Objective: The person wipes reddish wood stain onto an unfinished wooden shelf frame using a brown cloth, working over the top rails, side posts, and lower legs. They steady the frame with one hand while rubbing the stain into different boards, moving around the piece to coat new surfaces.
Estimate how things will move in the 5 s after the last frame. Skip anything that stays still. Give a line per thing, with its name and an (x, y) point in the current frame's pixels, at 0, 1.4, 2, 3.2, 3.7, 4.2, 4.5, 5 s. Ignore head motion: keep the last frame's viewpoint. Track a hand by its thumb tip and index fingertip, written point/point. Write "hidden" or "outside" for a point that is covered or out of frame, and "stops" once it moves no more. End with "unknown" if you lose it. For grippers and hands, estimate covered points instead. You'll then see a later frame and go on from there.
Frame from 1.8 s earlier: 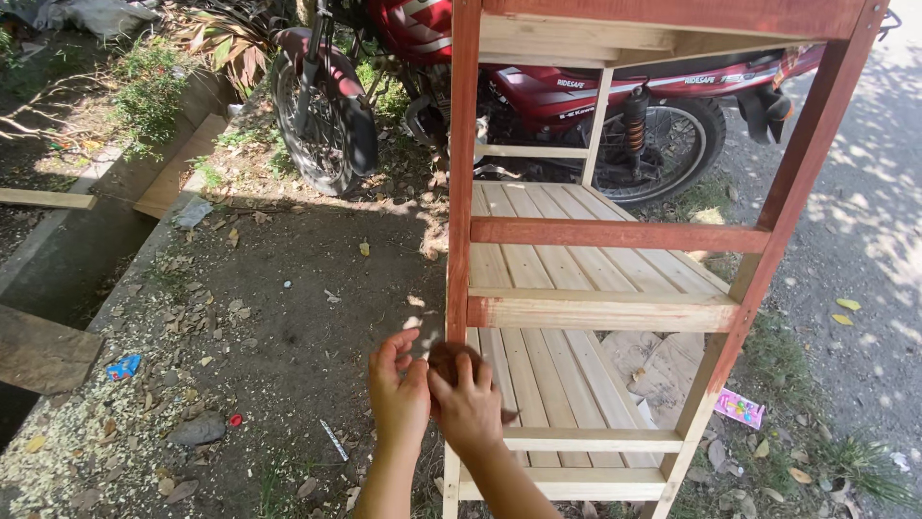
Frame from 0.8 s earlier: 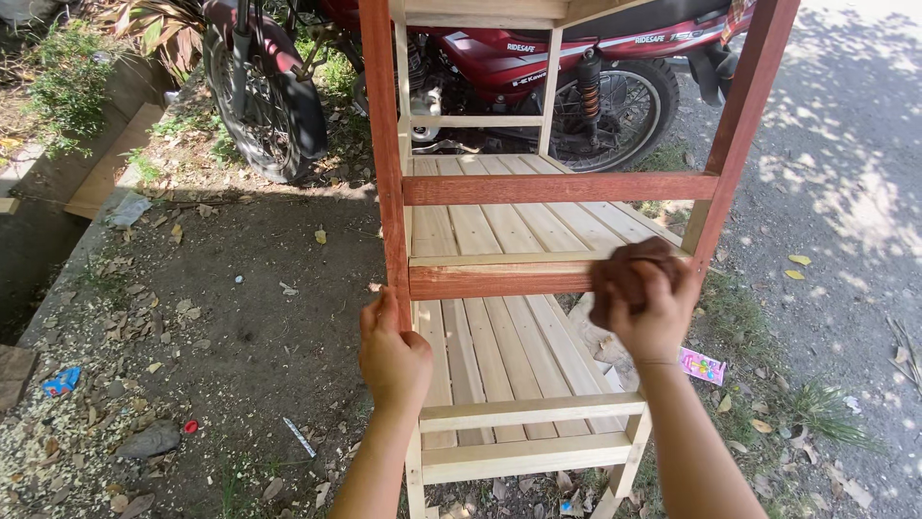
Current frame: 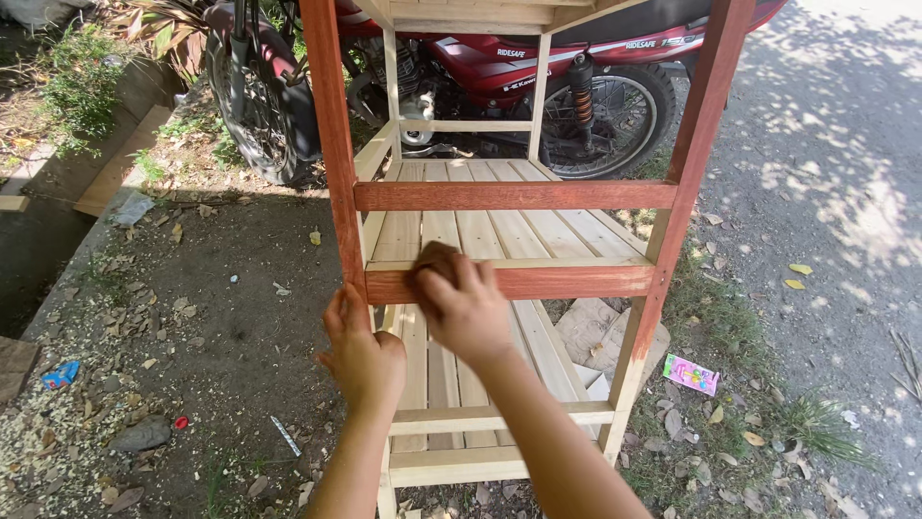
brown staining cloth: (436, 271) (535, 295) (342, 312) (367, 179) (361, 181) (377, 284) (379, 352) (437, 356)
left hand: (376, 331)/(345, 280) (357, 315)/(359, 280) (292, 346)/(310, 325) (371, 369)/(377, 300) (383, 365)/(337, 294) (349, 372)/(328, 336) (346, 393)/(345, 357) (392, 345)/(431, 328)
right hand: (424, 299)/(422, 274) (515, 299)/(540, 278) (329, 305)/(332, 266) (350, 219)/(330, 171) (345, 224)/(324, 180) (346, 328)/(341, 299) (372, 392)/(352, 354) (419, 382)/(446, 316)

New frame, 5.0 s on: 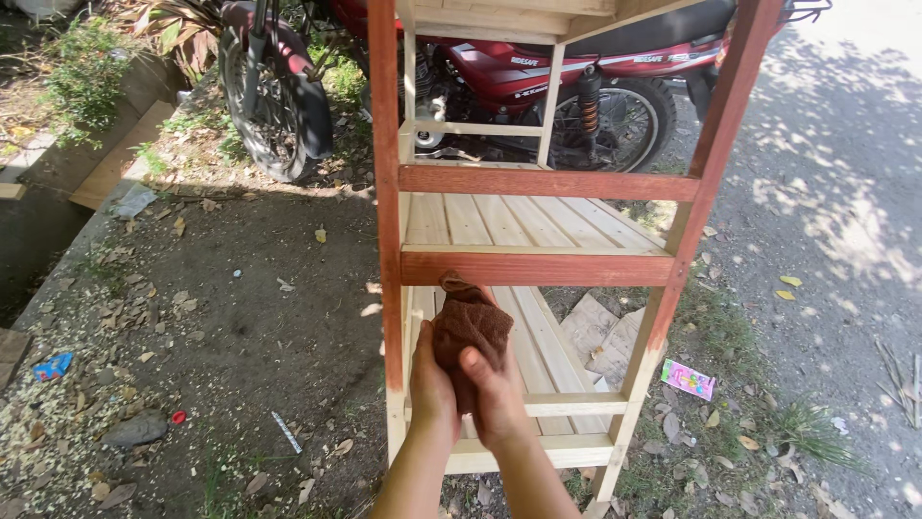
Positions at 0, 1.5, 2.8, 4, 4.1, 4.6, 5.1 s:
brown staining cloth: (470, 334) (677, 285) (637, 368) (539, 318) (564, 303) (464, 301) (570, 224)
left hand: (423, 325)/(458, 312) (570, 287)/(562, 260) (568, 283)/(563, 256) (487, 281)/(499, 300) (489, 293)/(492, 292) (436, 287)/(436, 279) (451, 277)/(450, 269)
right hand: (460, 353)/(481, 295) (672, 306)/(698, 274) (627, 368)/(646, 337) (544, 295)/(562, 266) (590, 284)/(619, 272) (461, 297)/(481, 264) (559, 212)/(596, 200)

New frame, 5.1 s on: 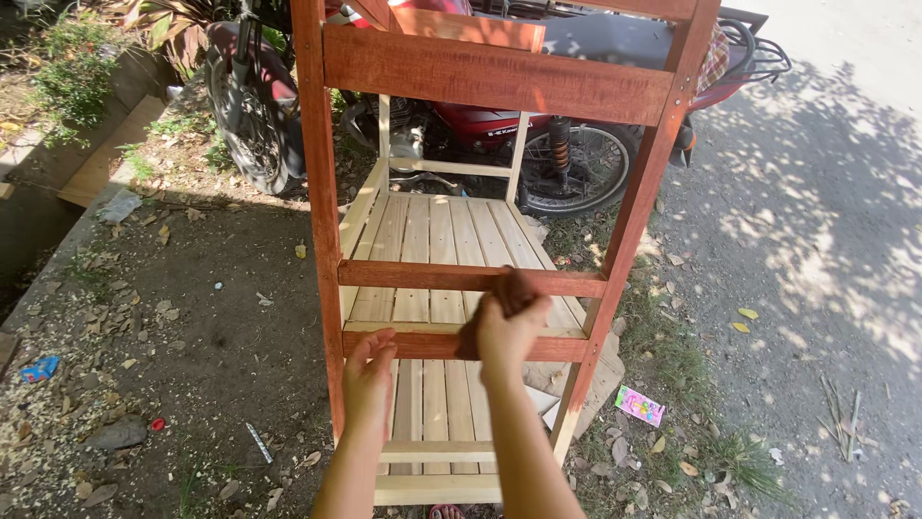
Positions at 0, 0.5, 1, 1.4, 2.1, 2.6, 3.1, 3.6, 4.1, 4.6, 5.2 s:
brown staining cloth: (500, 306) (296, 375) (307, 368) (314, 361) (323, 364) (462, 356) (611, 332) (613, 344) (612, 319) (594, 309) (544, 316)
left hand: (391, 346)/(394, 335) (237, 341)/(278, 336) (229, 327)/(239, 331) (226, 342)/(239, 339) (263, 337)/(269, 337) (433, 294)/(443, 301) (583, 318)/(596, 322) (588, 331)/(605, 328) (584, 306)/(605, 310) (564, 315)/(584, 320) (514, 325)/(530, 319)
right hand: (490, 295)/(525, 284) (271, 368)/(309, 334) (360, 374)/(356, 372) (425, 320)/(429, 314) (382, 341)/(359, 350) (511, 338)/(512, 338) (594, 294)/(624, 241) (573, 291)/(595, 277) (590, 260)/(617, 243) (580, 286)/(581, 257) (548, 313)/(574, 289)

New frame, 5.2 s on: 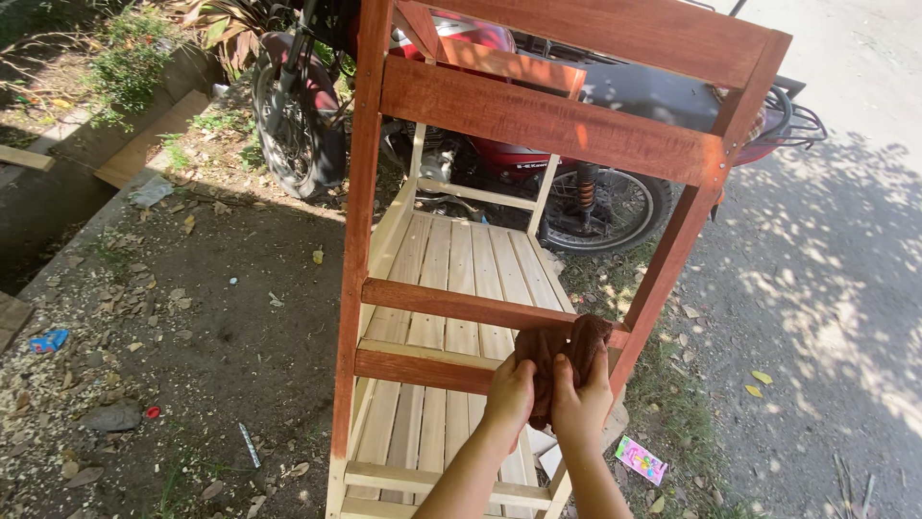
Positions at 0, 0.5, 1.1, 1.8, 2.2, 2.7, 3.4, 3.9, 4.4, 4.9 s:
brown staining cloth: (558, 360) (353, 304) (361, 330) (369, 338) (325, 330) (277, 365) (315, 370) (336, 363) (335, 348) (337, 353)
left hand: (527, 365)/(543, 361) (322, 323)/(334, 315) (328, 323)/(350, 332) (333, 329)/(355, 328) (313, 306)/(316, 307) (238, 311)/(225, 314) (286, 330)/(278, 344) (321, 325)/(316, 327) (331, 338)/(300, 332) (332, 339)/(309, 329)
right hand: (563, 357)/(592, 336) (362, 275)/(374, 252) (354, 281)/(354, 286) (376, 308)/(367, 283) (357, 286)/(341, 289) (338, 373)/(347, 404) (355, 355)/(370, 326) (358, 356)/(358, 315) (362, 348)/(357, 318) (347, 346)/(365, 299)

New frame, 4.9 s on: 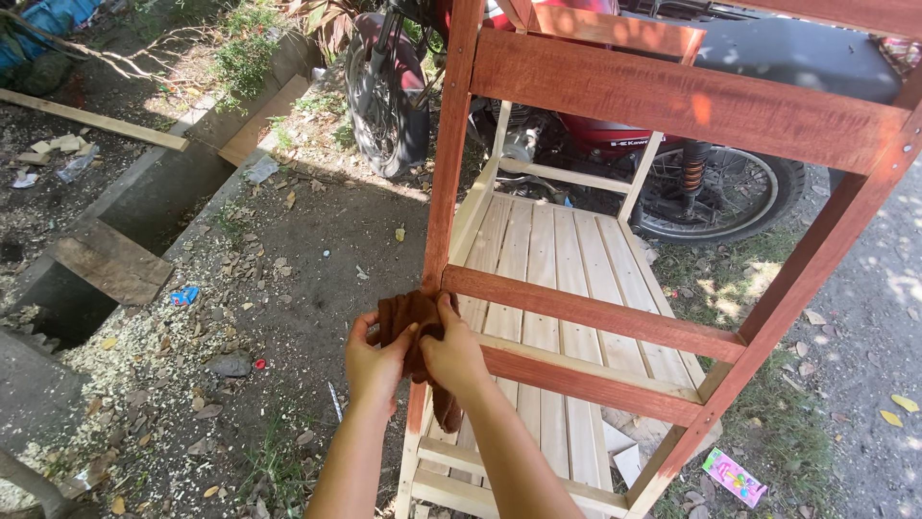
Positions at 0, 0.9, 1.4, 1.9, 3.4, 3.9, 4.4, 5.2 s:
brown staining cloth: (418, 339) (425, 347) (424, 355) (429, 356) (443, 359) (466, 369) (474, 364) (482, 380)
left hand: (413, 324)/(392, 312) (415, 321)/(404, 307) (412, 331)/(406, 316) (413, 333)/(402, 314) (435, 358)/(417, 338) (438, 359)/(418, 337) (440, 359)/(427, 338) (449, 364)/(436, 341)
right hand: (428, 333)/(446, 286) (434, 334)/(430, 305) (428, 353)/(431, 312) (428, 351)/(421, 327) (459, 341)/(452, 323) (502, 365)/(510, 327) (523, 371)/(516, 339) (528, 383)/(546, 341)

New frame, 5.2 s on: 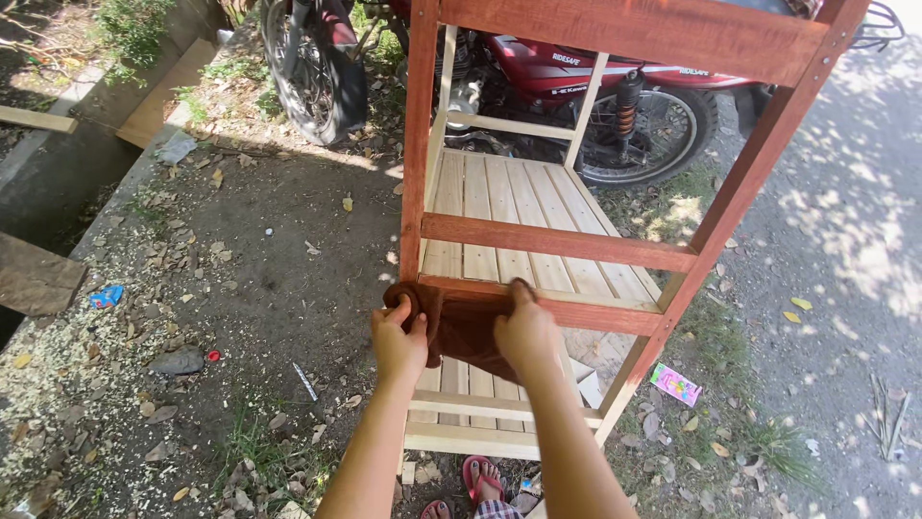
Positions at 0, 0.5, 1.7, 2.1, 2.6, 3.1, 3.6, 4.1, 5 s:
brown staining cloth: (458, 323) (463, 317) (534, 345) (529, 341) (573, 367) (593, 357) (608, 352) (608, 350) (606, 362)
left hand: (424, 313)/(408, 293) (431, 313)/(413, 293) (519, 337)/(513, 319) (503, 336)/(494, 319) (538, 337)/(527, 326) (577, 347)/(567, 330) (590, 344)/(581, 329) stops
right hand: (502, 318)/(514, 278) (521, 322)/(532, 277) (571, 333)/(570, 297) (566, 334)/(544, 295) (618, 347)/(638, 310) (624, 330)/(630, 316) (651, 323)/(654, 280) (658, 317)/(655, 275) (632, 341)/(631, 324)

